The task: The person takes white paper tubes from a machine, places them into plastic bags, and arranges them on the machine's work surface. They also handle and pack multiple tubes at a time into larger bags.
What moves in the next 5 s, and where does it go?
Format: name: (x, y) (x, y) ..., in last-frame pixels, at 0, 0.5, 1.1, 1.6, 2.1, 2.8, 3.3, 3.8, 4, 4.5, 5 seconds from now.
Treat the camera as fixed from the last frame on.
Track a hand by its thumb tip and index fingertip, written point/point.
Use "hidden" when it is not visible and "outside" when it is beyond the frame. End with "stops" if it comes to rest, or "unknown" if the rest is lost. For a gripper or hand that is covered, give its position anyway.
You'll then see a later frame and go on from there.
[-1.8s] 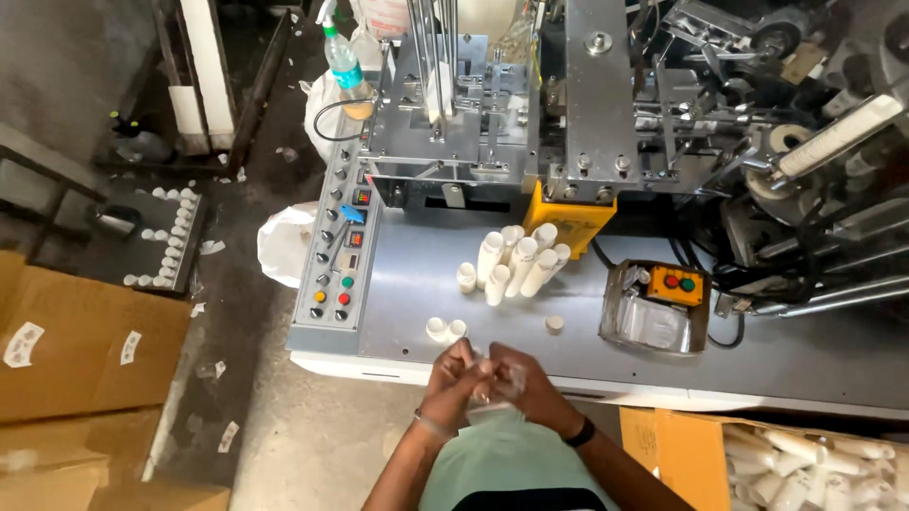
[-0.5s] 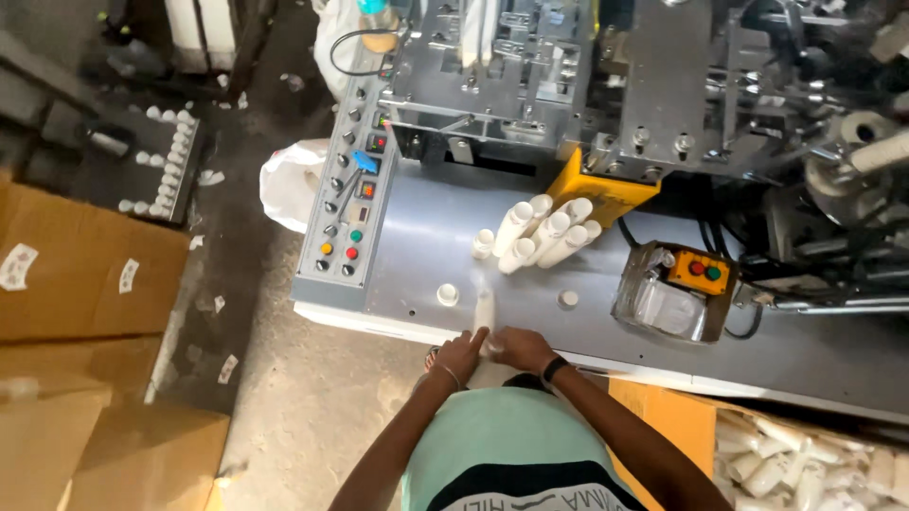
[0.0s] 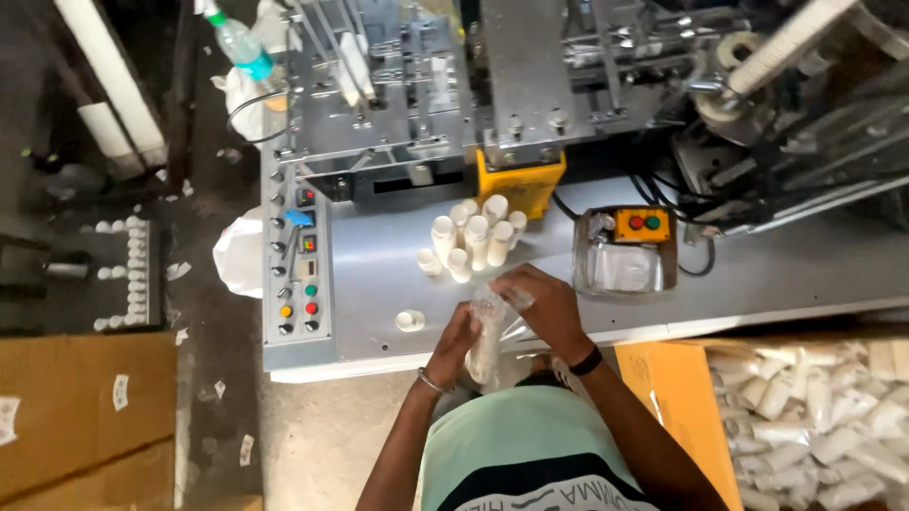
clear plastic bag: (487, 326) (629, 359) hidden hidden hidden hidden hidden hidden hidden hidden hidden
short white paper cup stack: (484, 351) (634, 361) hidden hidden hidden hidden hidden hidden hidden hidden hidden
long white paper cup stack: (785, 47) (785, 47) (785, 47) (785, 47) outside outside (545, 319) (476, 317) (431, 341) (415, 324) (405, 347)
partial white paper cup stack: hidden hidden hidden hidden hidden hidden hidden (441, 384) (411, 399) (404, 375) (424, 371)
left hand: (479, 326)/(487, 312) (589, 350)/(594, 341) (585, 357)/(573, 337) (512, 394)/(497, 377) (455, 457)/(434, 437) (507, 354)/(485, 329) (492, 354)/(485, 329) (451, 395)/(437, 373) (419, 410)/(410, 390) (407, 391)/(394, 373) (430, 379)/(413, 364)
right hand: (500, 302)/(491, 285) (646, 364)/(636, 341) (585, 259)/(593, 227) (600, 246)/(628, 214) (702, 66)/(748, 22) outside (582, 283)/(572, 246) (469, 335)/(470, 308) (432, 347)/(430, 322) (429, 350)/(435, 326) (406, 339)/(409, 317)

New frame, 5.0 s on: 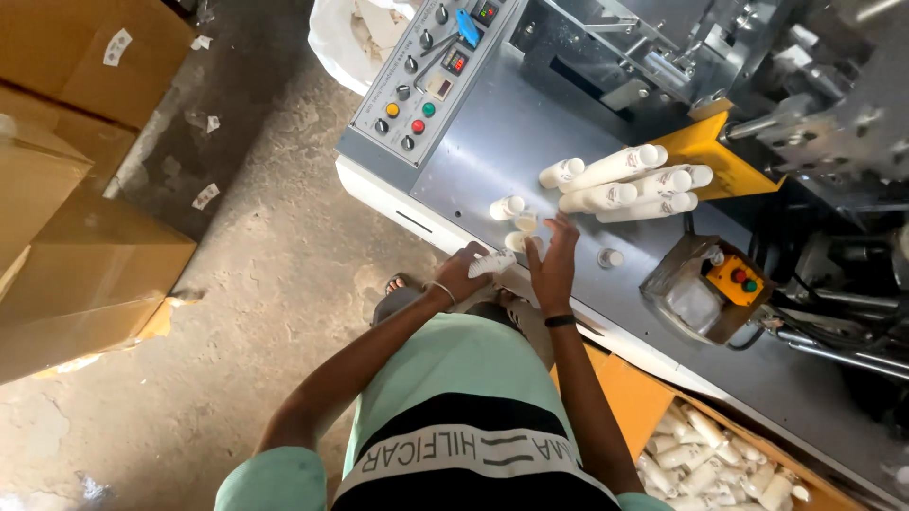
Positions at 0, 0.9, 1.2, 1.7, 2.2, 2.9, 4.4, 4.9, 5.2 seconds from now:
partial white paper cup stack: (490, 265) (499, 276) (480, 270) (479, 273) (631, 283) (597, 250) (546, 251) stops
left hand: (491, 276)/(483, 252) (503, 287)/(489, 268) (482, 282)/(472, 261) (483, 286)/(474, 265) (503, 288)/(496, 278) (493, 291)/(479, 285) (481, 285)/(468, 280) stops
right hand: (529, 236)/(547, 218) (544, 243)/(553, 225) (537, 259)/(551, 240) (526, 262)/(544, 243) (607, 274)/(632, 273) (581, 249)/(606, 237) (534, 261)/(554, 240) (533, 253)/(553, 234) (544, 250)/(564, 232)

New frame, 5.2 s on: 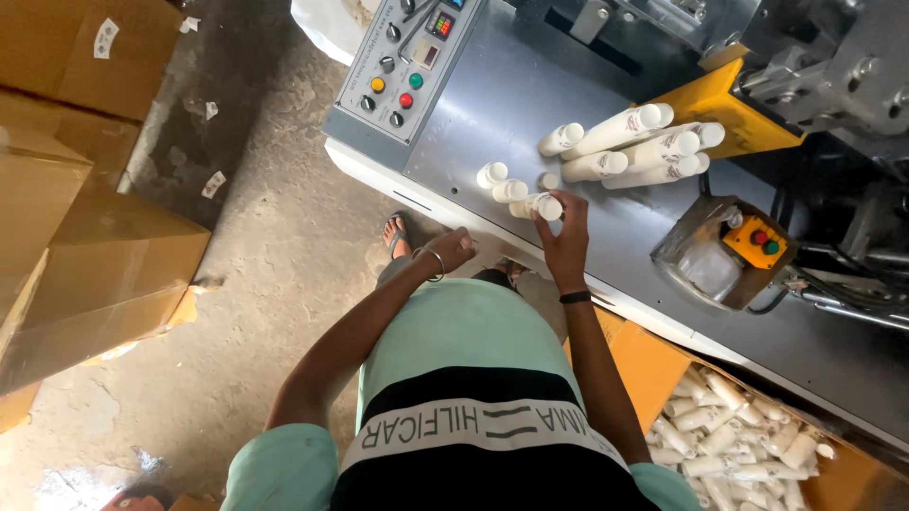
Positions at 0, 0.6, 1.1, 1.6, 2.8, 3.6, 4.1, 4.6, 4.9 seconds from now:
small white paper cup: (548, 182) (556, 186) (558, 212) hidden hidden hidden hidden hidden hidden
medium white paper cup stack: (594, 166) (594, 166) (594, 166) (594, 164) (591, 176) (585, 174) (572, 232) stops
tall white paper cup stack: (650, 175) (650, 175) (650, 175) (650, 175) (650, 175) (650, 175) (650, 175) (650, 175) (669, 166)
right hand: (535, 213)/(555, 193) (550, 196)/(563, 175) (551, 222)/(561, 199) (588, 172)/(619, 153) (538, 233)/(562, 210) (575, 179)/(599, 163) (557, 240)/(571, 219) (614, 222)/(639, 206) (621, 176)/(658, 168)

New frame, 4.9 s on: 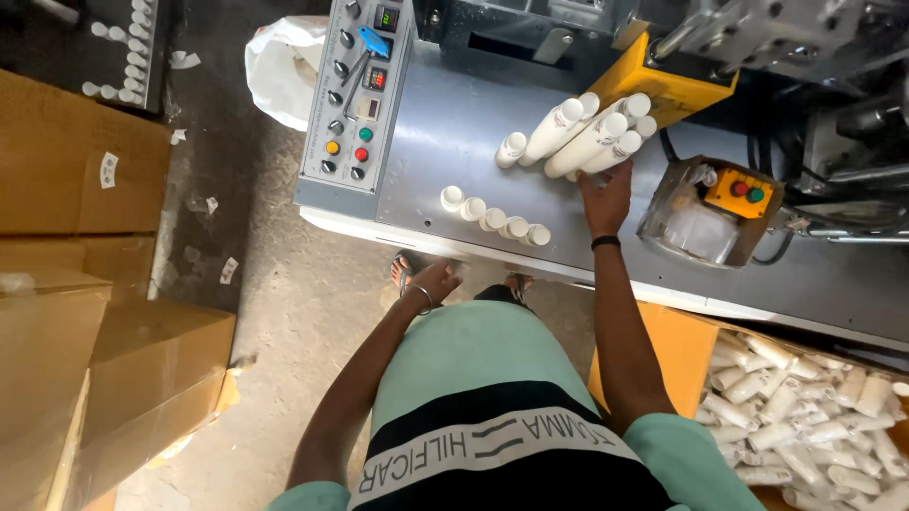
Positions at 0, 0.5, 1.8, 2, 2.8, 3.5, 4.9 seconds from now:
tall white paper cup stack: (606, 156) (613, 159) (564, 240) (564, 240) (553, 240) (573, 238) (588, 226)
right hand: (576, 174)/(609, 157) (595, 182)/(623, 164) (542, 250)/(558, 227) (542, 250)/(558, 226) (536, 249)/(550, 224) (556, 251)/(572, 233) (572, 238)/(594, 210)

